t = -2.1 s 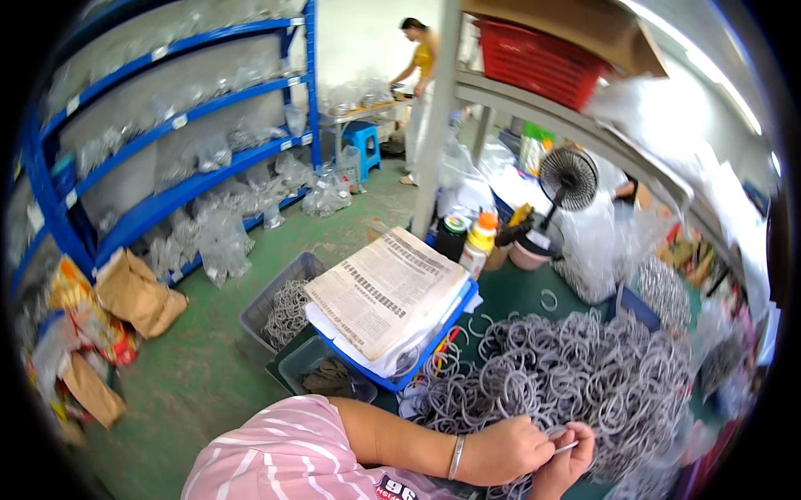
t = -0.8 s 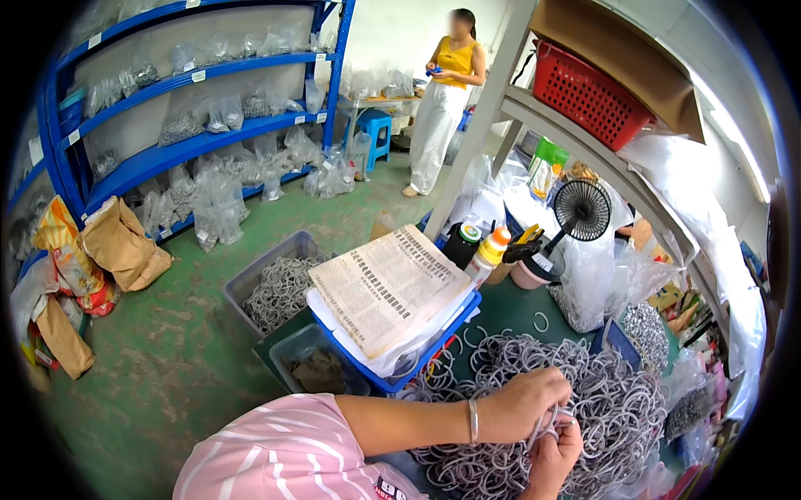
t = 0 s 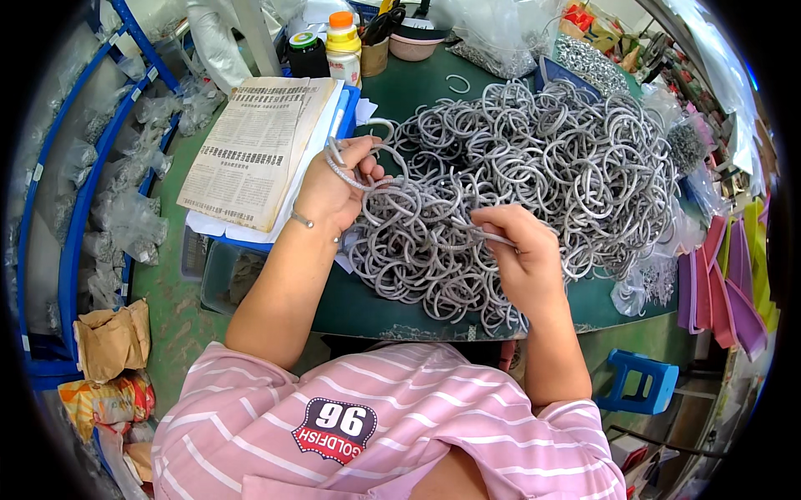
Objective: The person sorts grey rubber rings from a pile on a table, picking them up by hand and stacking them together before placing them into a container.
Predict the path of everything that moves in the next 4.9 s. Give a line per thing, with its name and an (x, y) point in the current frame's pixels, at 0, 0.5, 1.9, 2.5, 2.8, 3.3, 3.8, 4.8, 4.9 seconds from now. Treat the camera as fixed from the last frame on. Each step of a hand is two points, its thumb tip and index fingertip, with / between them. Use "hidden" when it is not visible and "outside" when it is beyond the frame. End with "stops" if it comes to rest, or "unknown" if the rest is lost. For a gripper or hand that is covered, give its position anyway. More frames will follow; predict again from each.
tangled bunch of grey rings: (363, 167) (383, 190) (393, 181) (356, 226) (415, 144) (530, 61) (511, 154) (392, 70) (402, 20)
single grey ring: (493, 236) hidden (473, 276) (498, 275) (498, 282) (512, 288) (504, 285) (508, 278) (508, 279)
left hand: (368, 136)/(377, 141) (404, 192)/(399, 170) (400, 168)/(396, 151) (371, 239)/(361, 193) (448, 120)/(427, 110) (570, 23)/(553, 24) (504, 109)/(493, 104) outside outside
right hand: (489, 234)/(479, 217) (460, 220)/(456, 219) (491, 252)/(474, 251) (480, 281)/(484, 277) (479, 290)/(482, 284) (493, 294)/(495, 291) (486, 289)/(486, 285) stops

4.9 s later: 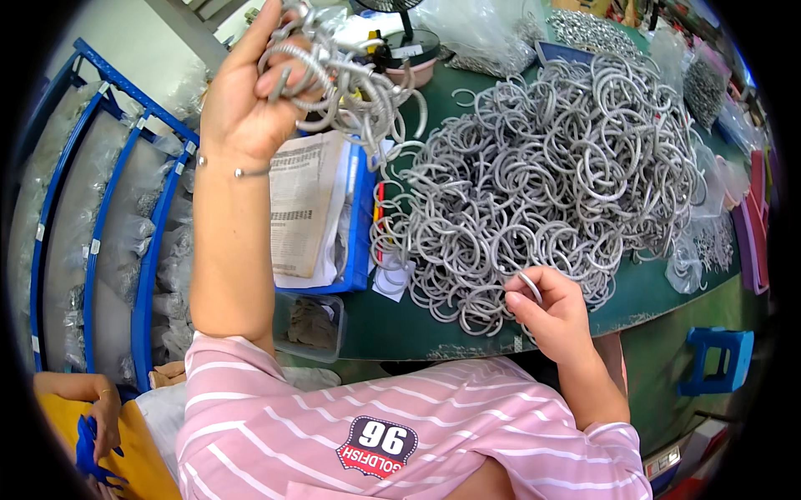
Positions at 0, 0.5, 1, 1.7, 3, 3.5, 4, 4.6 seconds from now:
tangled bunch of grey rings: (340, 81) (365, 31) (359, 44) (351, 44) (460, 54) (482, 111) (485, 141) (458, 153)
single grey ring: (529, 287) (535, 295) (530, 297) (516, 194) hidden hidden hidden hidden
left hand: (267, 14)/(274, 50) outside outside outside outside (573, 64)/(526, 54) (428, 125)/(419, 104) (447, 203)/(437, 196)
right hand: (509, 298)/(509, 291) (515, 304)/(515, 297) (511, 306)/(512, 301) (505, 207)/(501, 188) (496, 56)/(487, 64) (519, 37)/(484, 65) (489, 125)/(494, 115) (462, 136)/(464, 128)

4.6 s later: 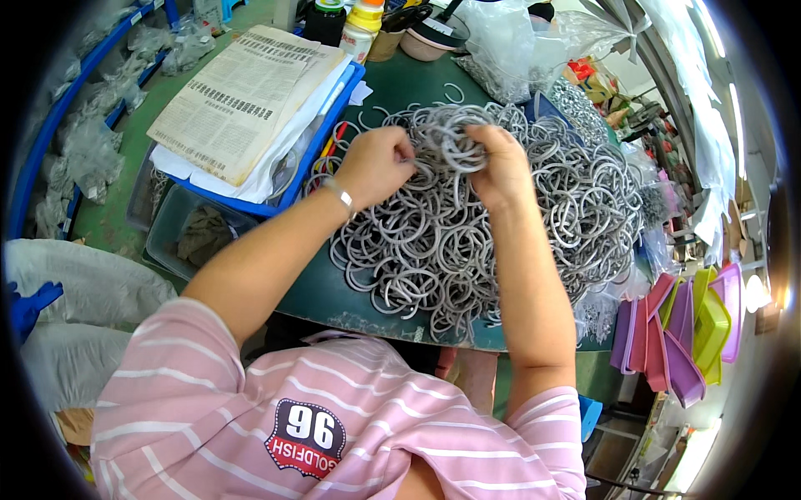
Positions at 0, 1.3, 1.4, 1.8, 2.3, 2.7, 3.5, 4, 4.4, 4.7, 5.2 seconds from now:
tangled bunch of grey rings: (453, 137) (486, 127) (504, 144) (443, 239) (454, 178) (442, 154) (426, 231) (440, 286) (407, 284) (440, 260) (498, 135)
left hand: (413, 176)/(405, 163) (438, 18)/(432, 32) outside (425, 203)/(440, 187) (431, 173)/(436, 165) (406, 143)/(416, 130) (390, 204)/(406, 192) (365, 254)/(372, 251) (395, 259)/(398, 257) (430, 212)/(441, 246) (473, 122)/(483, 139)
right hand: (470, 127)/(471, 121) (502, 119)/(511, 108) (520, 143)/(527, 126) (449, 276)/(472, 241) (482, 190)/(501, 175) (461, 159)/(481, 141) (436, 275)/(438, 261) (458, 299)/(470, 290) (415, 297)/(417, 270) (473, 256)/(466, 229) (514, 120)/(512, 107)

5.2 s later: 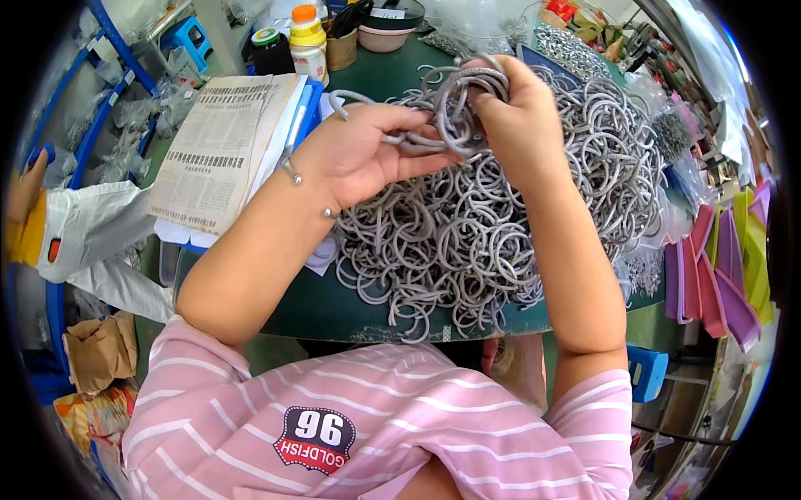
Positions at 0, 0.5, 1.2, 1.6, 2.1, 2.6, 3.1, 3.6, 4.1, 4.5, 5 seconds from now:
tangled bunch of grey rings: (461, 110) (404, 110) (461, 69) (530, 136) (513, 295) (482, 294) (464, 311) (487, 332) (544, 383) (500, 352) hidden
left hand: (423, 107)/(446, 120) (379, 110)/(380, 116) (382, 82)/(402, 86) (399, 184)/(412, 170) (437, 214)/(436, 211) (468, 249)/(468, 251) (437, 322)/(455, 286) (477, 342)/(487, 310) (535, 393)/(535, 390) (498, 370)/(497, 368) (351, 278)/(353, 265)
right hand: (474, 88)/(468, 74) (420, 97)/(417, 92) (461, 54)/(451, 29) (556, 112)/(544, 84) (524, 311)/(536, 304) (492, 323)/(505, 312) (458, 334)/(490, 284) (489, 327)/(502, 283) (550, 377)/(554, 358) (514, 361)/(515, 348) (503, 349)/(507, 344)

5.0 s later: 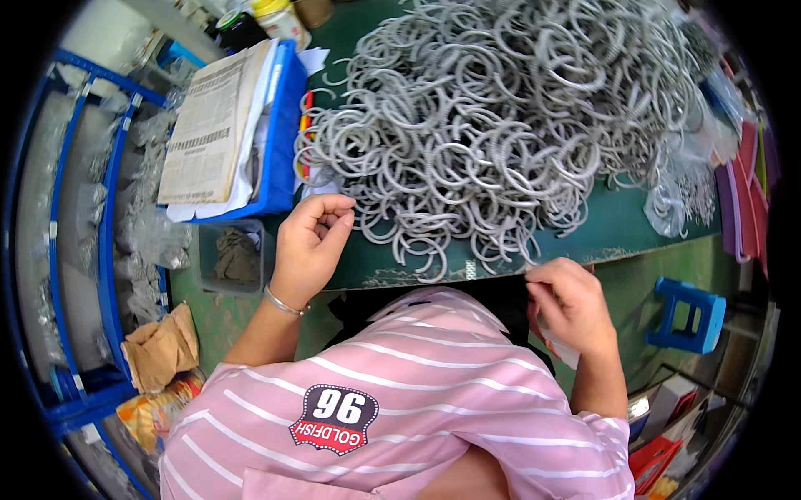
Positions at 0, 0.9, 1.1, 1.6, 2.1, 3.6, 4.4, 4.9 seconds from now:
small stack of grey rings: hidden (479, 216) (472, 210) (456, 235) (442, 240) (385, 150) (399, 124) hidden
left hand: (348, 220)/(348, 205) (378, 239)/(367, 225) (374, 227)/(368, 221) (365, 225)/(365, 218) (374, 260)/(368, 238) (366, 185)/(351, 156) (392, 176)/(385, 130) (365, 119)/(373, 121)
right hand: (534, 286)/(537, 279) (468, 228)/(461, 215) (474, 226)/(468, 215) (475, 253)/(464, 245) (467, 245)/(462, 235) (403, 145)/(394, 147) (430, 116)/(423, 111) (439, 197)/(442, 194)

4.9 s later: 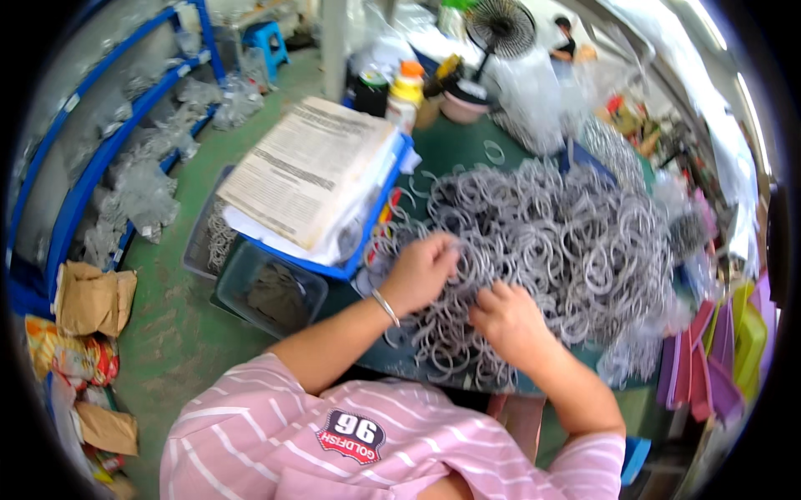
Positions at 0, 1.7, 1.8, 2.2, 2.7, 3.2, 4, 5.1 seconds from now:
small stack of grey rings: hidden (507, 354) (509, 354) (503, 378) (493, 378) (495, 381) (497, 404) (451, 318)
small cluster of grey rings: hidden (442, 257) (443, 255) (455, 249) (447, 256) (472, 249) (475, 270) (450, 265)
left hand: (458, 252)/(457, 253) (449, 265)/(442, 270) (450, 263)/(443, 268) (461, 247)/(445, 252) (451, 236)/(442, 252) (461, 229)/(460, 242) (468, 256)/(455, 264) (444, 276)/(445, 267)
right hand: (483, 327)/(485, 325) (509, 363)/(512, 358) (510, 364)/(513, 360) (497, 377)/(510, 380) (486, 378)/(498, 378) (491, 380)/(501, 381) (488, 387)/(501, 384) (440, 345)/(451, 338)

